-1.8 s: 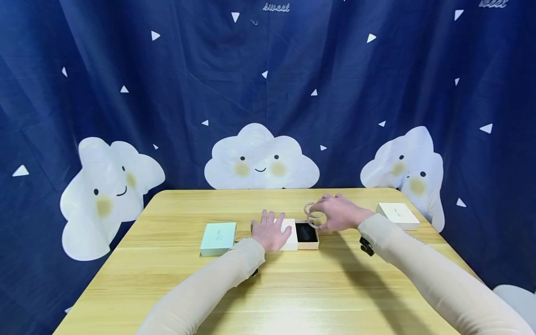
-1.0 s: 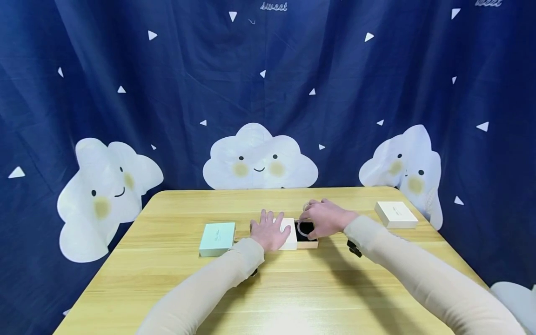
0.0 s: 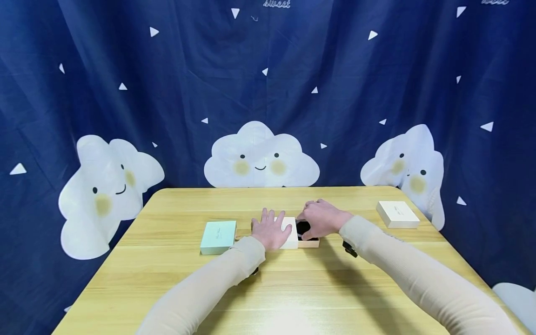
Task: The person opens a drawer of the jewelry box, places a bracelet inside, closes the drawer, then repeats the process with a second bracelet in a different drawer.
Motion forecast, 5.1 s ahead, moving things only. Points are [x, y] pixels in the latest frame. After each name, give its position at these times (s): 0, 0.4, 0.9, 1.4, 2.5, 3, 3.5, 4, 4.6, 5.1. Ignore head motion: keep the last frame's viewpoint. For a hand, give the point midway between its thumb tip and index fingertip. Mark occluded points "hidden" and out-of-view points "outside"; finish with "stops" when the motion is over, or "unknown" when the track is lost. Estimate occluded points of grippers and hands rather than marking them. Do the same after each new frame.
right hand: [298, 232] [297, 232] [297, 233] [302, 227] [309, 231] [308, 230] [303, 230] [301, 231] [298, 231] [293, 230]

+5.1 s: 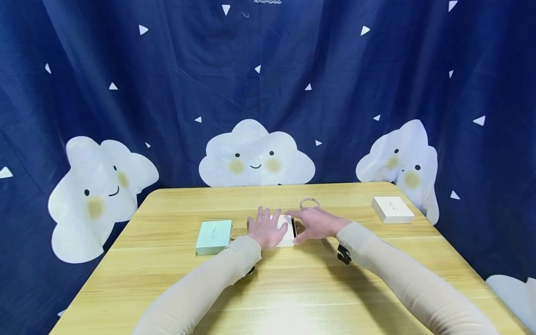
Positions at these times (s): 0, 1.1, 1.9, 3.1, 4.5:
cream jewelry box with sliding drawer: [283, 233] [283, 233] [282, 232] [280, 231] [272, 231]
left hand: [281, 216] [281, 216] [282, 216] [282, 223] [268, 229]
right hand: [288, 228] [288, 228] [288, 227] [285, 227] [277, 227]

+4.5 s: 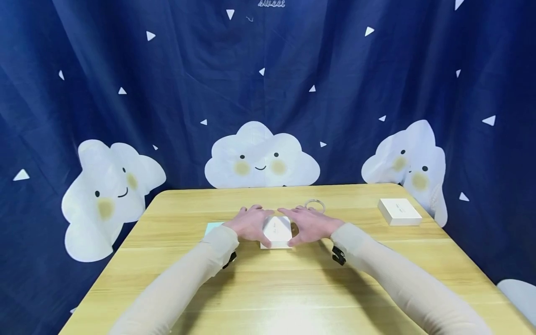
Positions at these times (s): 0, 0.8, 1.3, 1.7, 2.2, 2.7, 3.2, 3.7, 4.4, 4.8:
cream jewelry box with sliding drawer: [276, 232] [264, 233] [259, 236] stops
left hand: [272, 230] [259, 232] [254, 233] [253, 234] [254, 235] [254, 235] [261, 227] [269, 221] [272, 221] unknown
right hand: [281, 228] [268, 230] [262, 231] [263, 232] [263, 232] [265, 233] [268, 232] [278, 231] [286, 232] [289, 232]

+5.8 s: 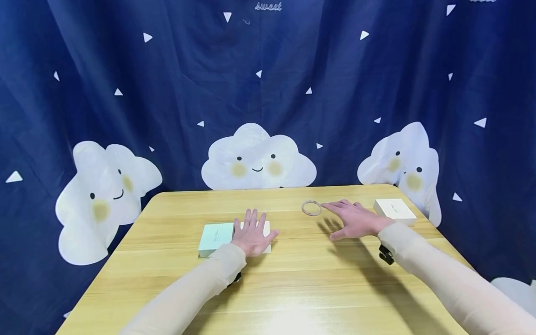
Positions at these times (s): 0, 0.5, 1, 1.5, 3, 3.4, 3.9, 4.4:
pinkish-white jewelry box: [395, 210] [395, 210] [395, 210] [395, 210] [389, 213] [389, 212] [387, 213] [380, 211]
right hand: [325, 221] [343, 216] [358, 213] [369, 212] [391, 211] [390, 213] [389, 213] [380, 210]

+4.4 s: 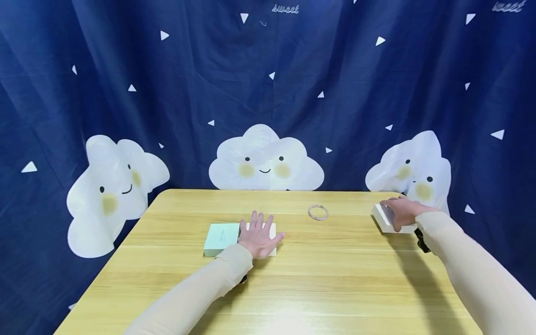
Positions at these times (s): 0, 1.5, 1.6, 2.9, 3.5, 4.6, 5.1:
pinkish-white jewelry box: [390, 219] [369, 220] [367, 221] [343, 230] [330, 233] [309, 235] [304, 236]
right hand: [389, 217] [367, 218] [364, 219] [338, 231] [324, 234] [301, 235] [296, 238]

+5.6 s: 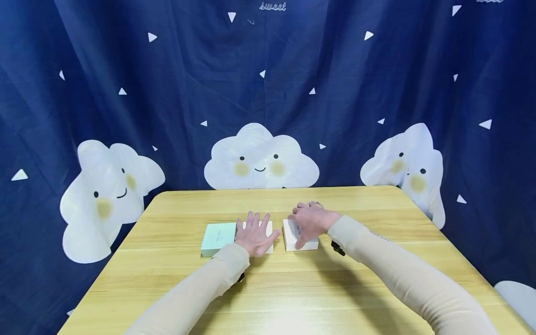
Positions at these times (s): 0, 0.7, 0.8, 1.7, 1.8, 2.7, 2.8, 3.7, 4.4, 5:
pinkish-white jewelry box: [299, 234] [300, 234] [300, 235] [307, 235] stops
left hand: [272, 223] [272, 223] [272, 222] [299, 218] [301, 218] unknown
right hand: [291, 237] [298, 234] [301, 233] [317, 235] [318, 236] [325, 238] [326, 238] [326, 237] [321, 234] [320, 234]

